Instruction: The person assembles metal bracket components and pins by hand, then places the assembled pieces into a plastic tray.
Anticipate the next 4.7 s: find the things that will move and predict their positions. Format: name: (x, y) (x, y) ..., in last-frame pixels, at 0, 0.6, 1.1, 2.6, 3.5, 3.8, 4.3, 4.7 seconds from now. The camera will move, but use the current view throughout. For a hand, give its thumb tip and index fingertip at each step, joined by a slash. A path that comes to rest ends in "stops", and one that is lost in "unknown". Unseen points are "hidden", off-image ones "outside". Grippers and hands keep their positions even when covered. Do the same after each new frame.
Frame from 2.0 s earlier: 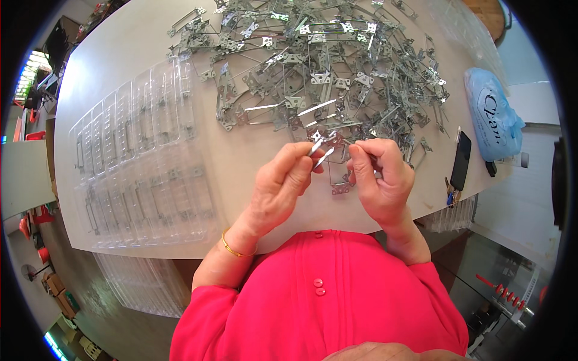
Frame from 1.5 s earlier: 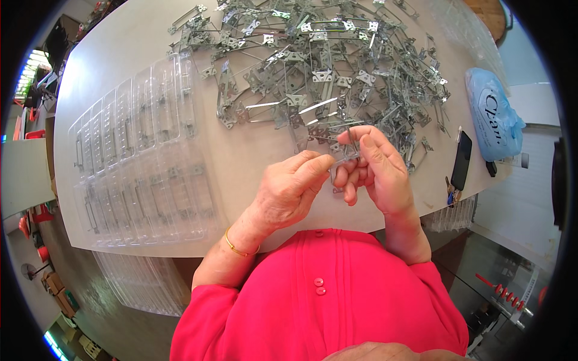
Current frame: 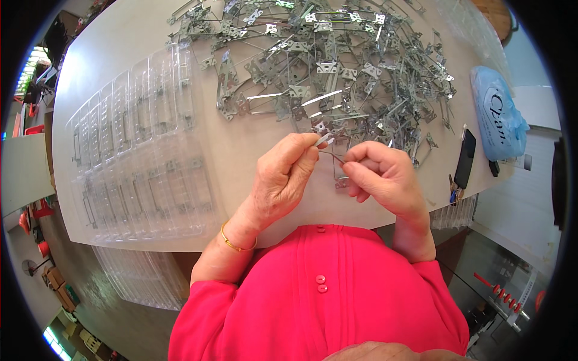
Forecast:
metal wire bracket with hinged end plates: (320, 143) (334, 151) (318, 153) (321, 164) (332, 175) (345, 194) (308, 159) (314, 162)
thin metal pin: (338, 158) (374, 130) (347, 152) (345, 152) (353, 161) (381, 126) (353, 145) (345, 146)
left hand: (313, 152)/(320, 142) (296, 151)/(327, 127) (309, 161)/(326, 131) (329, 168)/(334, 151) (342, 188)/(341, 164) (348, 206)/(352, 183) (297, 136)/(333, 154) (309, 148)/(334, 156)
right hand: (353, 163)/(351, 163) (374, 142)/(377, 132) (356, 160)/(355, 153) (359, 163)/(358, 159) (358, 160)/(360, 163) (386, 131)/(381, 138) (364, 155)/(355, 152) (356, 158)/(351, 155)

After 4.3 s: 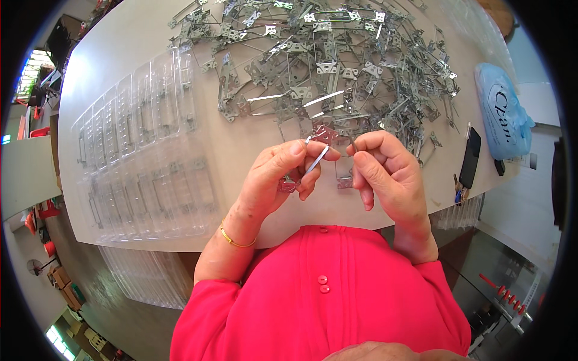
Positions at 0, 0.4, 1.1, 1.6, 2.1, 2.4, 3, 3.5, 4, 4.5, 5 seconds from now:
metal wire bracket with hinged end plates: (308, 160) (314, 163) (333, 179) (336, 189) (318, 166) (315, 163) (325, 162) (327, 162) (335, 173) (338, 169) hidden
thin metal pin: (353, 145) (345, 147) (354, 155) (358, 158) (376, 147) (348, 144) (350, 151) (354, 159) (350, 156) (377, 139) (373, 140)
left hand: (297, 138)/(334, 155) (308, 149)/(334, 156) (340, 187)/(341, 172) (346, 203)/(346, 185) (312, 147)/(338, 166) (310, 143)/(337, 161) (334, 171)/(338, 154) (338, 177)/(334, 151) (346, 184)/(343, 152) (329, 183)/(334, 167) (249, 206)/(242, 204)
right hand: (364, 155)/(356, 152) (356, 158)/(351, 156) (363, 151)/(353, 161) (362, 156)/(366, 165) (392, 142)/(393, 139) (364, 155)/(374, 149) (353, 165)/(351, 161) (363, 163)/(359, 164) (363, 162)/(361, 156) (384, 149)/(382, 144) (382, 146)/(374, 140)

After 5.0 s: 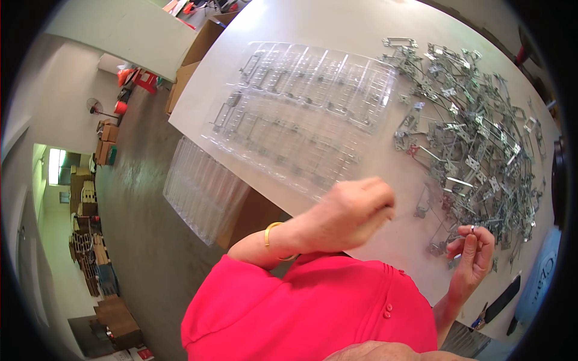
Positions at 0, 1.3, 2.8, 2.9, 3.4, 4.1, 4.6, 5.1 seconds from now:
metal wire bracket with hinged end plates: (425, 198) (425, 198) (451, 187) (445, 209) (438, 226) (436, 227) (440, 237) (435, 250)
thin metal pin: (472, 230) (437, 228) (460, 244) (465, 243) (461, 231) (457, 230) (458, 232) (462, 234)
left hand: (388, 212)/(388, 206) (232, 121)/(230, 122) (450, 194)/(452, 191) (447, 196)/(450, 196) (441, 205)/(440, 213) (441, 220)/(453, 208) (437, 246)/(447, 217) (430, 260)/(442, 238)
right hand: (475, 238)/(473, 230) (440, 234)/(440, 229) (459, 253)/(462, 249) (463, 252)/(467, 248) (464, 241)/(463, 237) (461, 239)/(459, 238) (466, 236)/(456, 237) (461, 237)/(457, 244)

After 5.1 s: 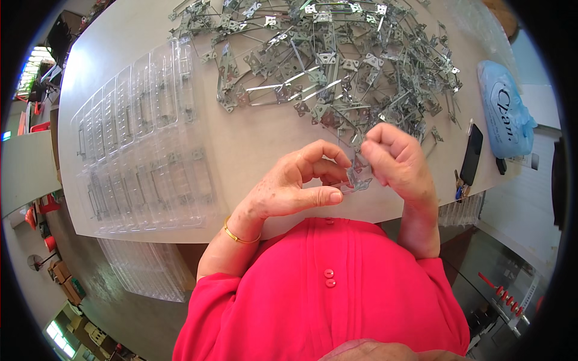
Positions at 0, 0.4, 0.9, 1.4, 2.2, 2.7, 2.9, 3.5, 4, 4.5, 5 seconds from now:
metal wire bracket with hinged end plates: (344, 180) (325, 170) (327, 166) (326, 162) (330, 163) (330, 169) (338, 183) (329, 170) (329, 166) (317, 152) (343, 169)
thin metal pin: (365, 141) (366, 145) (352, 144) (352, 151) (352, 150) (353, 150) (365, 139) (355, 150) (352, 156) (341, 164) (372, 154)
left hand: (342, 199)/(343, 162) (321, 160)/(333, 139) (328, 166)/(330, 136) (333, 170)/(329, 138) (340, 178)/(340, 147) (342, 185)/(349, 156) (347, 191)/(354, 163) (324, 163)/(335, 126) (335, 176)/(337, 127) (307, 169)/(308, 113) (308, 159)/(325, 156)
right hand: (365, 146)/(367, 156) (377, 152)/(384, 143) (362, 154)/(369, 150) (367, 154)/(364, 162) (357, 159)/(354, 143) (356, 159)/(358, 153) (364, 153)/(367, 144) (361, 162)/(376, 155) (365, 165)/(369, 171) (357, 166)/(348, 168) (386, 158)/(388, 158)

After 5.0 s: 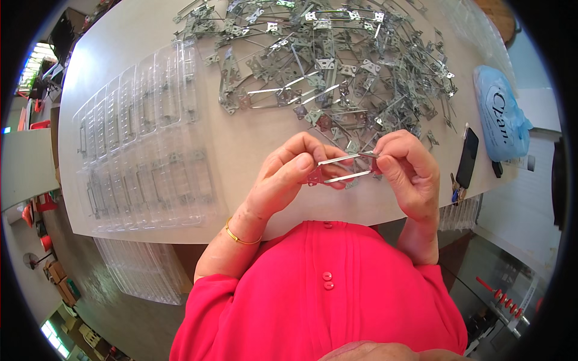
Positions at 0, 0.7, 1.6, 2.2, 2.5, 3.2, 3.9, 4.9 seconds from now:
metal wire bracket with hinged end plates: (341, 169) (333, 164) (339, 162) (349, 175) (332, 154) (337, 159) (348, 179) (335, 152)
thin metal pin: (369, 154) (382, 150) (362, 143) (388, 133) (377, 136) (366, 144) (365, 161) (365, 145)
left hand: (309, 158)/(324, 156) (316, 154)/(313, 172) (338, 182)/(328, 181) (343, 188)/(333, 185) (318, 156)/(315, 171) (328, 173)/(321, 180) (340, 192)/(330, 192) (316, 155)/(310, 172)
right hand: (383, 159)/(386, 159) (387, 151)/(389, 154) (376, 153)/(365, 144) (388, 143)/(387, 137) (387, 144)/(380, 138) (376, 149)/(370, 139) (376, 155)/(374, 159) (377, 156)/(387, 149)

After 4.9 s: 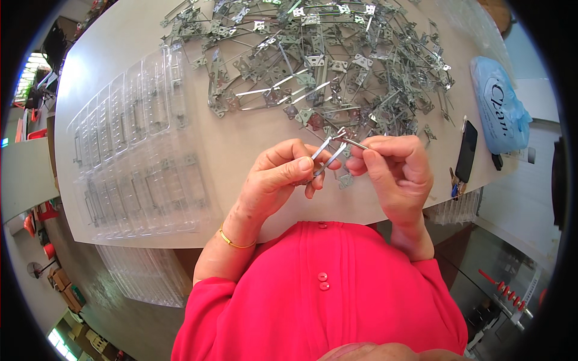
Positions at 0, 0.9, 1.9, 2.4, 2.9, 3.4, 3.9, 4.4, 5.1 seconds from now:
metal wire bracket with hinged end plates: (326, 153) (322, 155) (278, 189) (211, 219) (59, 170) (74, 152) (74, 155) (75, 155) (57, 173)
thin metal pin: (357, 144) (354, 153) (355, 166) (333, 187) (325, 187) (325, 184) (324, 183) (322, 182) (314, 198)
left hand: (306, 158)/(301, 174) (319, 167)/(314, 173) (273, 200)/(276, 189) (230, 218)/(237, 207) (70, 169)/(70, 166) (82, 154)/(83, 152) (84, 154)/(84, 154) (89, 155)/(89, 154) (232, 200)/(228, 172)
right hand: (370, 156)/(380, 148) (365, 167)/(361, 166) (362, 179)/(361, 179) (339, 195)/(339, 194) (330, 193)/(332, 192) (330, 191)/(331, 190) (329, 190)/(332, 189) (328, 189)/(330, 188) (320, 201)/(318, 195)

